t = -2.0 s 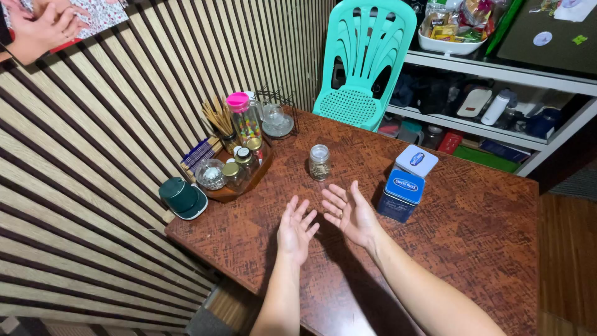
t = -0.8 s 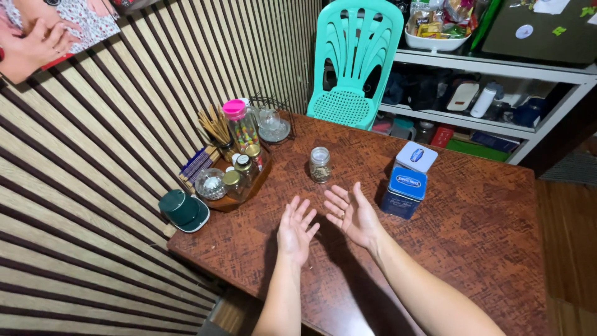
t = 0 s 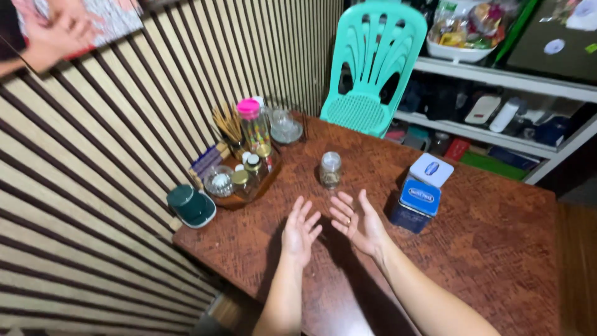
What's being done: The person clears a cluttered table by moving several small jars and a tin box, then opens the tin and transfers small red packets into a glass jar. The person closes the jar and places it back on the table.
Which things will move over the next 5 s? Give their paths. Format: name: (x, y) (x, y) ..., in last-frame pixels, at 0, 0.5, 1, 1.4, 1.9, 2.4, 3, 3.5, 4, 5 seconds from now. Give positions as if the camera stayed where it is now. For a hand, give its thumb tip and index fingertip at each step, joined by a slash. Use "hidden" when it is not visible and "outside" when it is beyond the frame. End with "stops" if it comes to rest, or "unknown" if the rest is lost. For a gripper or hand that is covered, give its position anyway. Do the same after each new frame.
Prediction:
small black-lidded jar: (253, 162) (253, 162) (257, 162) (287, 154) (321, 146) (332, 152) stops
gold-lidded glass jar: (243, 183) (243, 183) (243, 183) (243, 183) (243, 183) (243, 183) (242, 176) (241, 169) (308, 182) (318, 185)
left hand: (295, 208)/(301, 197) (299, 202)/(296, 195) (272, 180)/(267, 169) (263, 169)/(260, 156) (328, 158)/(323, 148) (335, 167)/(331, 149) (249, 181)/(242, 167) (248, 174)/(241, 155) (304, 189)/(310, 167) (262, 165)/(249, 152)
right hand: (365, 191)/(339, 193) (350, 185)/(329, 188) (339, 178)/(329, 178) (329, 180)/(323, 178) (345, 182)/(342, 181) (356, 185)/(352, 183) (321, 187)/(317, 187) (321, 187)/(317, 186) (343, 195)/(339, 193) (336, 188)/(331, 187)

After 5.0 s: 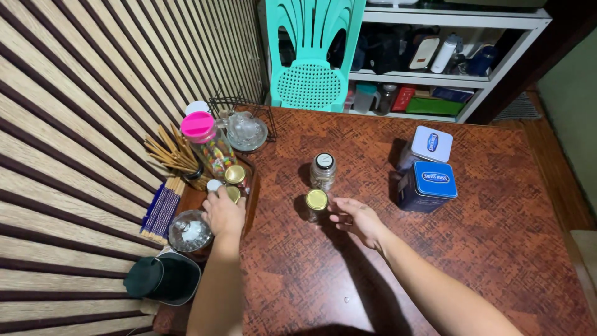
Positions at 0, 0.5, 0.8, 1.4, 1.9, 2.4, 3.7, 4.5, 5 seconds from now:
gold-lidded glass jar: (232, 195) (239, 196) (280, 207) (298, 209) stops
glass jar with red packets: (238, 179) (238, 179) (238, 179) (238, 179) (238, 178) (241, 174) (350, 206) stops
round gold jar lid: (235, 174) (235, 174) (235, 174) (235, 174) (237, 173) (239, 168) (351, 202) stops
dark blue tin box: (424, 191) (424, 191) (424, 191) (424, 191) (424, 191) (424, 191) (421, 191) (389, 195) (382, 193)
blue tin lid with gold underside: (435, 179) (435, 179) (435, 179) (435, 179) (435, 179) (435, 179) (433, 177) (402, 185) (393, 184)
left hand: (244, 200)/(222, 188) (249, 201)/(234, 187) (287, 215)/(278, 195) (304, 221)/(297, 194) (251, 179)/(227, 169) (251, 175)/(229, 158) (357, 213)/(348, 194) (356, 224)/(351, 204) (405, 222)/(361, 189)
right hand: (341, 203)/(333, 201) (342, 203)/(333, 201) (338, 202)/(332, 199) (340, 202)/(335, 200) (347, 201)/(342, 200) (356, 201)/(351, 199) (431, 197)/(438, 170) (394, 211)/(400, 182) (390, 213)/(386, 167)

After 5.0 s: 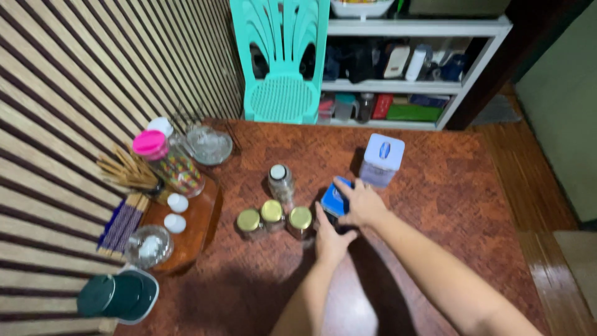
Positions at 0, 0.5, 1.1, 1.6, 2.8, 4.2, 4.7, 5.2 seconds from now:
blue tin lid with gold underside: (337, 197) (342, 191) (379, 219) (371, 229) stops
lavender tin box: (380, 163) (380, 163) (380, 163) (380, 163) (359, 167) (331, 235) (334, 245) (335, 240)
lavender tin lid with gold underside: (384, 151) (384, 151) (384, 151) (384, 151) (360, 152) (329, 204) (334, 213) (393, 182)
left hand: (356, 233)/(314, 201) (351, 229)/(315, 202) (351, 232)/(310, 198) (349, 239)/(330, 213) (313, 224)/(306, 206) (330, 248)/(312, 205) (332, 259)/(307, 213) (336, 273)/(300, 220)
right hand: (342, 225)/(337, 179) (340, 212)/(342, 176) (390, 221)/(383, 223) (374, 236)/(389, 261) (359, 173)/(367, 134) (341, 231)/(313, 190) (342, 246)/(320, 202) (405, 174)/(385, 178)

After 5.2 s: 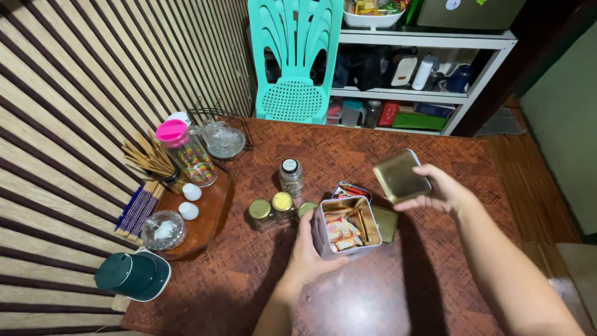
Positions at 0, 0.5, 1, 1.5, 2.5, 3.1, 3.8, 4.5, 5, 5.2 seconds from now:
gold-lidded glass jar: (261, 213) (261, 213) (261, 213) (261, 213) (260, 209) (260, 213) (264, 226) stops
glass jar with red packets: (307, 215) (307, 215) (307, 215) (307, 215) (307, 215) (307, 215) (299, 220) (296, 231) (316, 244) (322, 246)
round gold jar lid: (307, 210) (307, 210) (307, 210) (307, 210) (307, 210) (307, 210) (307, 213) (307, 216) (320, 227) (326, 226)
lavender tin box: (346, 229) (347, 222) (339, 217) (348, 215) (404, 166) (389, 180) stops
lavender tin lid with gold underside: (402, 177) (393, 231) (402, 217) (411, 236) stops
left hand: (346, 260)/(313, 209) (354, 252)/(315, 206) (350, 246)/(311, 203) (356, 245)/(315, 202) (275, 209)/(270, 203) (262, 222)/(255, 210) (265, 245)/(257, 224) (319, 243)/(294, 216) (336, 259)/(319, 226) (338, 265)/(324, 232)
right hand: (414, 170)/(394, 175) (402, 233)/(409, 225) (418, 222)/(427, 223) (425, 234)/(444, 231) (427, 161)/(431, 162) (405, 172)/(425, 170) (292, 225)/(297, 194) (309, 230)/(306, 212) (312, 226)/(325, 222) (319, 229)/(327, 223)

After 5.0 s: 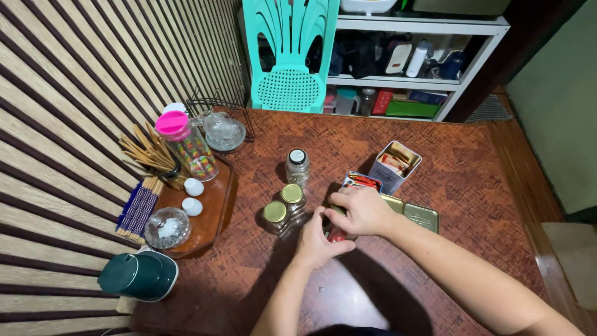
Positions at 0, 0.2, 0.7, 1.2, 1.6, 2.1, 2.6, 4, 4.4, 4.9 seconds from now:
glass jar with red packets: (337, 231) (342, 233) (335, 225) (327, 219) (326, 219) (324, 217) (324, 218) (323, 225) stops
round gold jar lid: (337, 214) (343, 213) (360, 234) (371, 247) (371, 236) stops
left hand: (352, 246)/(332, 213) (354, 251)/(337, 219) (350, 247)/(337, 212) (342, 235)/(321, 203) (336, 227)/(313, 201) (324, 223)/(314, 202) (326, 226)/(314, 203) (335, 235)/(308, 209) stops
right hand: (328, 214)/(340, 209) (335, 216)/(342, 210) (344, 195)/(334, 187) (376, 231)/(376, 238) (371, 225)/(378, 217) (334, 227)/(336, 216) (335, 225)/(335, 219) (395, 244)/(394, 240) (381, 242)/(390, 234) (380, 233)/(383, 233)

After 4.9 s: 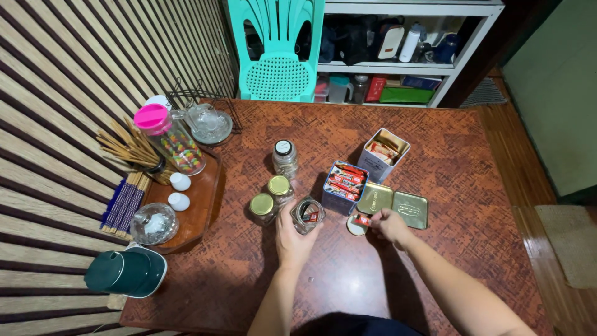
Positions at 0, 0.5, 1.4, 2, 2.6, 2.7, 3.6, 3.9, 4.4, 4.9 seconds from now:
glass jar with red packets: (308, 216) (315, 223) (318, 218) (318, 218) (318, 218) (318, 218) (320, 218) (319, 221) (317, 219) (315, 206)
small red packet: (363, 220) (368, 216) (368, 221) (368, 219) (374, 211) (375, 213) (363, 221) stops
left hand: (321, 224)/(294, 201) (332, 236)/(303, 216) (367, 227)/(367, 225) (363, 230)/(356, 219) (334, 221)/(330, 216) (333, 220)/(330, 215) (321, 225)/(306, 206) (330, 239)/(300, 205) (330, 227)/(299, 208) (324, 228)/(290, 198)
right hand: (371, 222)/(373, 222) (376, 216)/(375, 215) (371, 220)/(369, 214) (378, 211)/(381, 208) (376, 206)/(378, 195) (374, 206)/(374, 195) (367, 214)/(371, 205) (379, 185)/(380, 182) (346, 201)/(344, 190) (331, 221)/(310, 189)

